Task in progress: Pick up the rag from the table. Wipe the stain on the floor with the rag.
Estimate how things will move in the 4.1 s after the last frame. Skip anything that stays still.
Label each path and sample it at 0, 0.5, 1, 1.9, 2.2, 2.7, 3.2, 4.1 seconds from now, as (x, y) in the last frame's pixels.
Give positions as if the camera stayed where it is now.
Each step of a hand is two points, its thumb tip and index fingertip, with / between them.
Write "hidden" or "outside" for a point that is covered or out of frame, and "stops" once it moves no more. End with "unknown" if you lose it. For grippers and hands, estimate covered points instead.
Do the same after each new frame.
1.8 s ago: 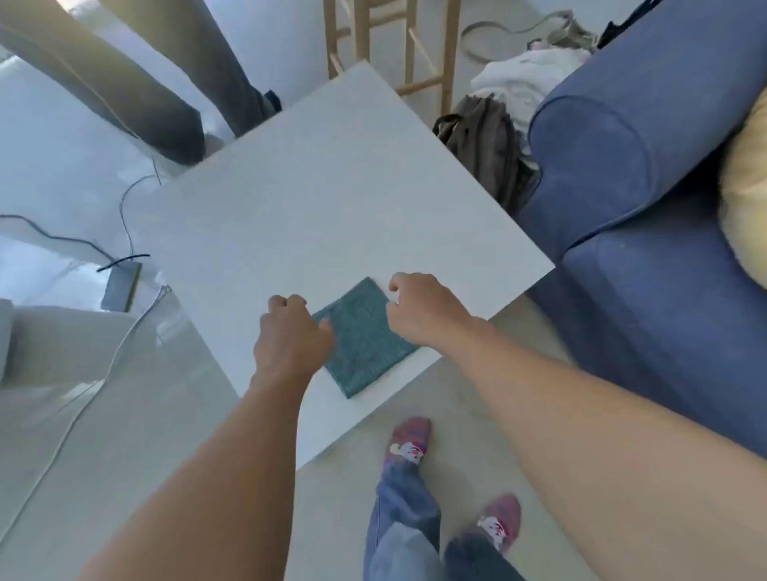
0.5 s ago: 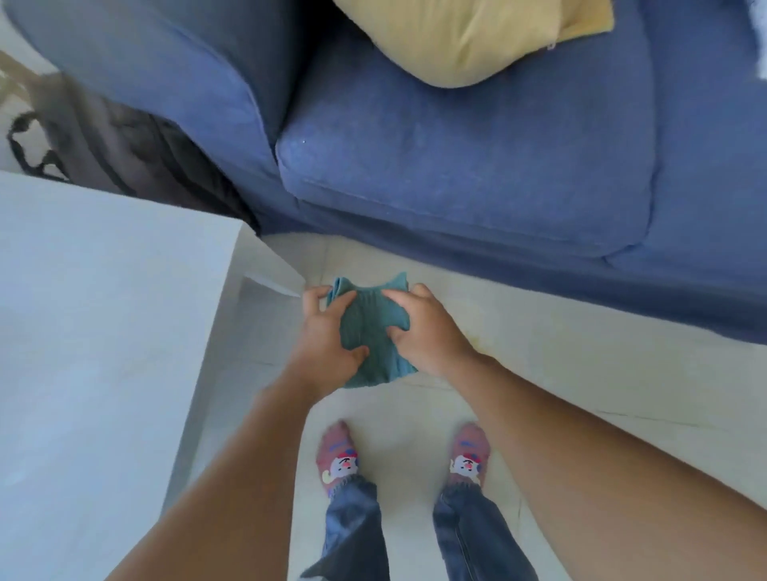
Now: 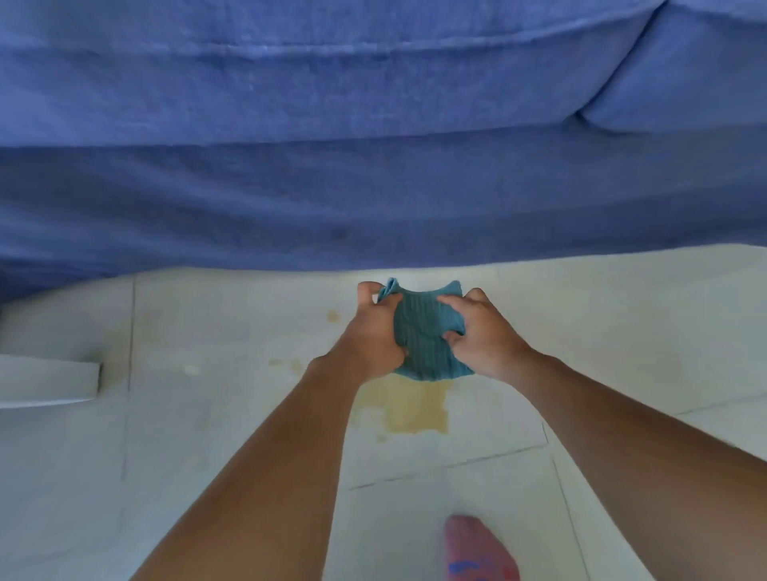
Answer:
teal folded rag: (427, 331) (449, 305) (489, 336) (481, 415) (482, 398) (460, 393) (404, 389) (301, 399)
left hand: (401, 351)/(400, 302) (405, 302)/(403, 271) (387, 305)/(385, 268) (298, 422)/(349, 323) (298, 422)/(348, 323) (296, 422)/(337, 326) (286, 433)/(314, 332) (192, 487)/(205, 375)
right hand: (448, 334)/(440, 297) (474, 293)/(466, 266) (484, 339)/(497, 303) (450, 402)/(483, 367) (447, 389)/(478, 352) (426, 389)/(452, 347) (367, 391)/(392, 347) (259, 412)/(280, 359)

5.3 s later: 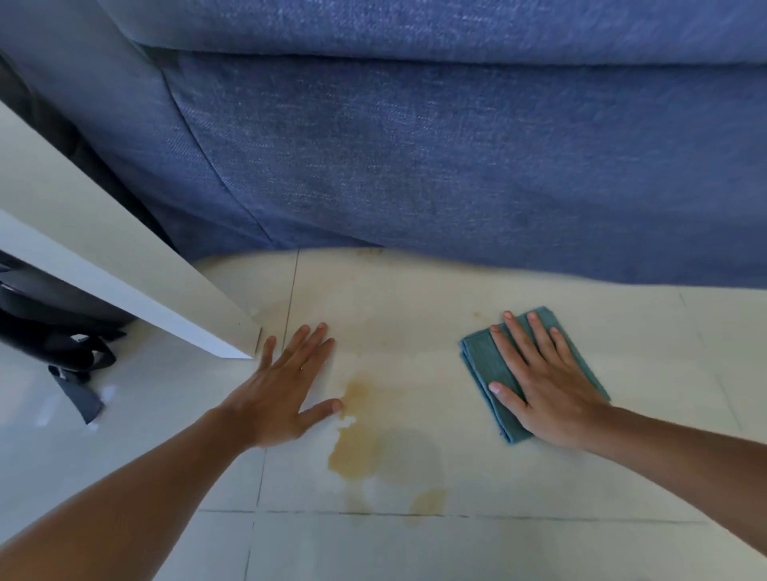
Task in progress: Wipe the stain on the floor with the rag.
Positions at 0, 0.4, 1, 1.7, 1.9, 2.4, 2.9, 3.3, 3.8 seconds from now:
teal folded rag: (531, 374) (512, 346) (492, 323) (346, 272) (342, 288) (412, 335) (504, 500) (428, 534) (375, 515)
left hand: (341, 403)/(331, 335) (338, 390)/(329, 341) (331, 386)/(312, 335) (326, 383)/(306, 335) (324, 383)/(299, 332) (304, 419)/(289, 366) (308, 448)/(290, 392) (308, 446)/(289, 390) (322, 481)/(294, 394)
right hand: (496, 380)/(499, 326) (475, 356)/(479, 303) (454, 320)/(475, 279) (307, 275)/(317, 234) (305, 294)/(306, 252) (377, 345)/(379, 299) (458, 481)/(490, 438) (381, 505)/(423, 464) (343, 507)/(376, 442)

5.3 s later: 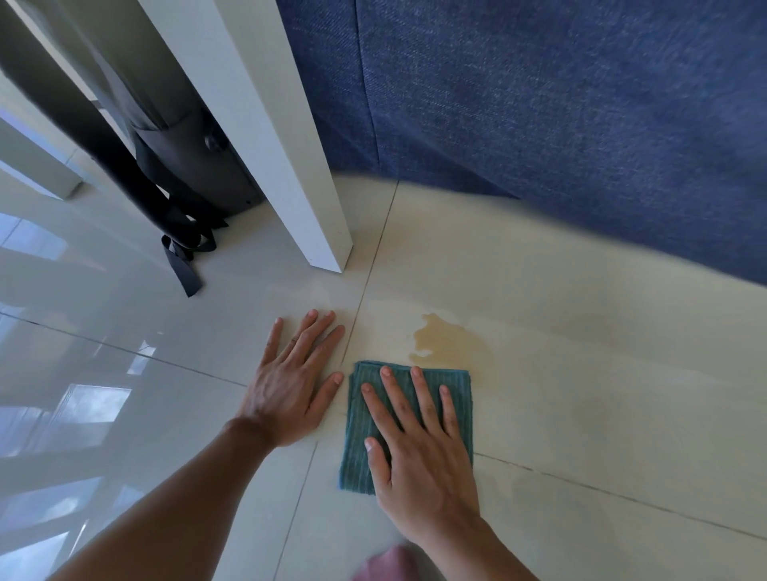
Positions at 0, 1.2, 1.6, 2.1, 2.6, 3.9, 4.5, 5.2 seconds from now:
teal folded rag: (409, 431) (445, 352) (432, 350) (412, 349) (401, 351) (395, 406) (361, 380) (652, 404)
left hand: (337, 369)/(336, 326) (355, 344)/(354, 304) (341, 336)/(338, 297) (318, 343)/(318, 303) (314, 341)/(316, 305) (300, 334)/(295, 298) (283, 336)/(287, 303) (426, 326)/(429, 293)
right hand: (370, 440)/(371, 386) (406, 356)/(419, 302) (393, 355)/(404, 301) (374, 356)/(382, 303) (363, 359)/(372, 306) (350, 420)/(363, 359) (315, 398)/(321, 339) (607, 382)/(643, 346)

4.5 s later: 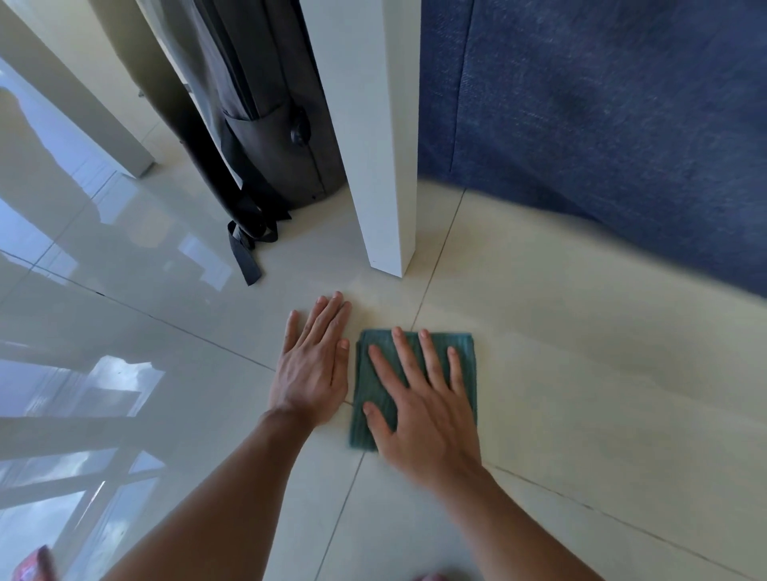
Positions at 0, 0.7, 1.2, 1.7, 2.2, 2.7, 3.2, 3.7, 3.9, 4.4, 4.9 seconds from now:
teal folded rag: (415, 391) (732, 456) (595, 382) (569, 404) (560, 429) (505, 403) (445, 349) (435, 332) (480, 363) (524, 304) (479, 327)
left hand: (341, 337)/(344, 303) (489, 343)/(491, 309) (486, 339)/(490, 307) (485, 339)/(490, 307) (422, 343)/(425, 316) (327, 359)/(320, 321) (322, 364)/(316, 322) (320, 364)/(316, 324) (344, 358)/(343, 319) (357, 344)/(361, 310) (355, 342)/(362, 310)
right hand: (368, 403)/(377, 343) (682, 426)/(722, 391) (548, 377)/(573, 329) (521, 395)/(549, 345) (505, 427)/(525, 369) (459, 419)/(463, 358) (404, 360)/(411, 309) (389, 334)/(406, 285) (438, 378)/(443, 322) (479, 306)/(494, 259) (434, 329)/(446, 279)

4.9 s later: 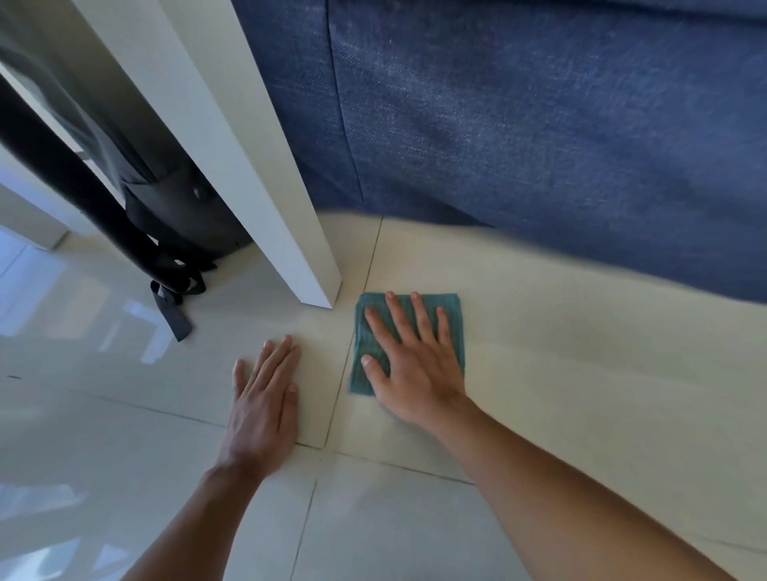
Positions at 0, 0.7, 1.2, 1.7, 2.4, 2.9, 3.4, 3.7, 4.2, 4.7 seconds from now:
teal folded rag: (407, 344) (404, 464) (568, 442) (689, 442) (541, 427) (541, 430) (547, 406) (548, 409) (588, 342) (662, 457)
left hand: (289, 381)/(295, 347) (309, 406)/(312, 366) (357, 391)/(361, 351) (403, 382)/(407, 346) (465, 377)/(467, 340) (505, 373)/(502, 365) (515, 380)/(516, 342) (511, 377)/(512, 346) (543, 319)/(544, 289) (600, 407)/(621, 390)
right hand: (365, 354)/(372, 303) (361, 494)/(354, 422) (520, 448)/(530, 386) (640, 427)/(662, 381) (546, 405)/(541, 370) (579, 391)/(577, 389) (588, 382)/(595, 367) (589, 397)/(593, 380) (641, 340)/(639, 328) (725, 453)/(722, 430)

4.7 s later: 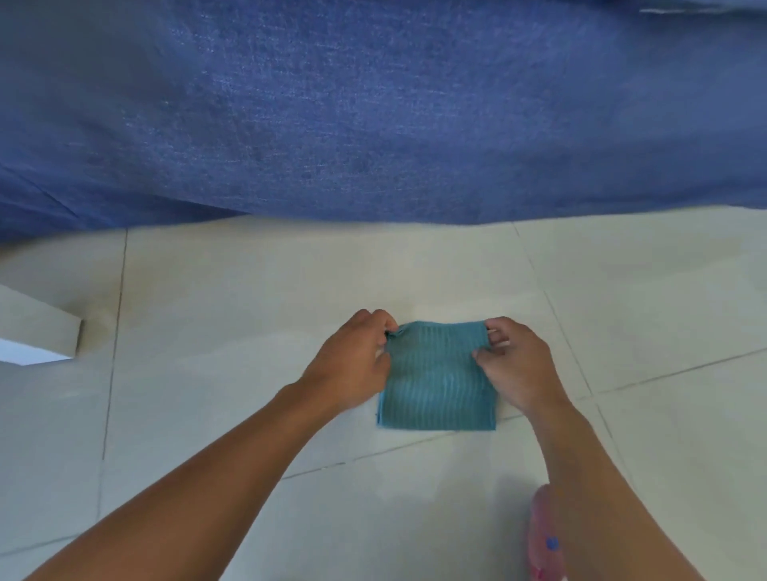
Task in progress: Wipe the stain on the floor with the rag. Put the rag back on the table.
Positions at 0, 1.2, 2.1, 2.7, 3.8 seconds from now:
teal folded rag: (437, 375) (388, 360) (366, 356) outside hidden
left hand: (380, 354)/(395, 332) (353, 361)/(328, 351) (336, 366)/(330, 323) outside unknown
right hand: (479, 353)/(475, 335) (417, 356)/(426, 357) (383, 349)/(379, 327) outside unknown

